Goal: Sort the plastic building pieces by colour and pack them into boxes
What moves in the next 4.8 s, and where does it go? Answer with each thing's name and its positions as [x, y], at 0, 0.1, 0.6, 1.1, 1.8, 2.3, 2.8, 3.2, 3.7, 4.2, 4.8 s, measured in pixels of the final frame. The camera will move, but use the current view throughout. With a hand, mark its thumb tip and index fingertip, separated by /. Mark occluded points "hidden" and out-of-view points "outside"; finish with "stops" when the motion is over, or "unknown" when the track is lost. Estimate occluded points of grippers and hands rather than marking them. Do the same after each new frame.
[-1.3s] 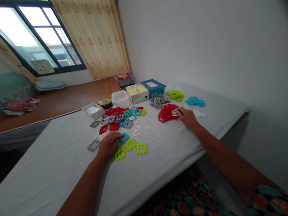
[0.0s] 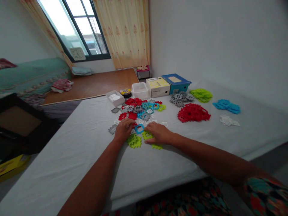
lime green toothed square piece: [147, 136] [150, 132] [201, 96] [203, 97] hidden hidden hidden hidden hidden hidden hidden
lime green toothed square piece: [162, 107] [162, 107] [162, 107] [162, 107] [159, 108] [177, 100] [203, 97] hidden hidden hidden hidden
lime green toothed square frame: hidden hidden hidden hidden hidden [162, 107] [162, 107] [162, 107] [163, 111] [204, 98] hidden
right hand: [146, 142]/[144, 132] [147, 138]/[147, 128] [196, 100]/[199, 94] [201, 98]/[202, 95] [159, 111]/[158, 108] [179, 103]/[178, 98] [201, 100]/[207, 95] [167, 109]/[165, 106] [163, 114]/[164, 110] [202, 93]/[204, 91] [174, 106]/[172, 104]

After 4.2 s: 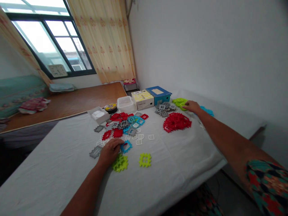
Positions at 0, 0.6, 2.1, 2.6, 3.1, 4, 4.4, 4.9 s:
lime green lattice piece: [120, 163] [120, 163] [137, 147] [146, 134] [185, 106] hidden hidden hidden
lime green slotted square piece: [145, 160] [145, 160] [145, 160] [145, 160] [145, 160] [145, 157] [154, 136] [186, 105]
blue toothed square frame: [126, 146] [126, 147] [136, 137] stops
right hand: [181, 103]/[183, 100] [159, 118]/[157, 116] [139, 153]/[135, 145] [149, 140]/[143, 131] [185, 105]/[187, 103] [147, 167]/[142, 155] [156, 142]/[153, 135] [184, 106]/[185, 105]

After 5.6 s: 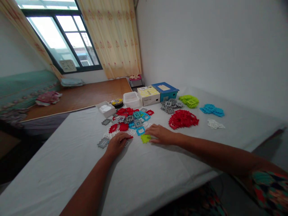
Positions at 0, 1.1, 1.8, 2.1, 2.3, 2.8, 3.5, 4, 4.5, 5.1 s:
small white square frame: [156, 132] [156, 132] [156, 132] [156, 132] [156, 132] [156, 132] [156, 132] [156, 132] [155, 130] [154, 127]
left hand: [125, 139]/[131, 138] [125, 139]/[131, 138] [126, 140]/[131, 139] [126, 140]/[132, 139] [126, 141]/[132, 139] [127, 141]/[132, 139] [124, 141]/[129, 139] [128, 122]/[125, 117] [139, 137]/[138, 128] [124, 135]/[121, 133]

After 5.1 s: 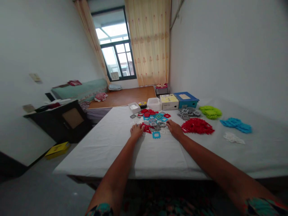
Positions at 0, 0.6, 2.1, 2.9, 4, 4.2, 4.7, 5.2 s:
small white square frame: [166, 125] [237, 133] hidden hidden hidden hidden hidden hidden
small white square frame: hidden [169, 130] [232, 129] hidden hidden hidden hidden hidden
grey lattice piece: hidden hidden [165, 127] [163, 129] [184, 112] hidden hidden hidden
grey toothed square piece: hidden hidden hidden hidden hidden [164, 120] [174, 115] [178, 114]
left hand: [144, 126]/[141, 125] [144, 125]/[144, 124] [155, 128]/[157, 124] [156, 129]/[157, 128] [156, 129]/[157, 128] [155, 127]/[156, 125] [154, 127]/[157, 124] [151, 128]/[155, 126]
right hand: [167, 124]/[166, 124] [238, 130]/[237, 130] [226, 127]/[225, 126] [166, 130]/[164, 129] [181, 110]/[182, 107] [169, 122]/[167, 119] [174, 114]/[174, 113] [173, 117]/[173, 114]

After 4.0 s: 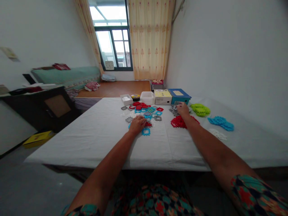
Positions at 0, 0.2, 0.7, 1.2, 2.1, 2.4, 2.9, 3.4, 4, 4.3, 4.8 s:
grey toothed square piece: hidden [155, 115] [166, 110] [170, 109] hidden hidden hidden hidden hidden hidden hidden
red toothed square piece: [148, 124] [148, 124] [148, 124] [148, 124] [152, 124] [153, 125] [181, 117] hidden hidden hidden hidden
grey toothed lattice piece: hidden hidden hidden hidden hidden hidden [155, 126] [154, 126] [167, 125] [199, 119] [198, 120]
right hand: [172, 105]/[174, 102] [160, 117]/[158, 113] [166, 109]/[166, 108] [164, 112]/[165, 109] [154, 125]/[152, 121] [154, 125]/[151, 121] [184, 114]/[182, 113] [154, 130]/[153, 127] [168, 123]/[168, 123] [202, 120]/[202, 119] [202, 119]/[203, 118]

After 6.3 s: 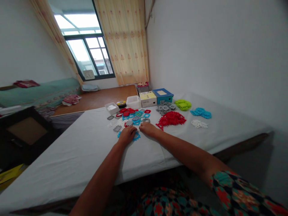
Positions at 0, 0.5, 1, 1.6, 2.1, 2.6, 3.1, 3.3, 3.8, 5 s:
small white square frame: [140, 128] [142, 128] [143, 127] [180, 114] [200, 115] hidden hidden hidden hidden hidden
small white square frame: hidden hidden hidden hidden hidden [140, 129] [141, 132] [145, 131] [190, 121] hidden
left hand: [135, 131]/[137, 131] [135, 130]/[137, 131] [135, 131]/[137, 130] [135, 131]/[137, 131] [134, 129]/[137, 129] [126, 128]/[129, 125] [125, 129]/[129, 126] [125, 129]/[129, 126] [126, 129]/[130, 127] [129, 124]/[131, 123]

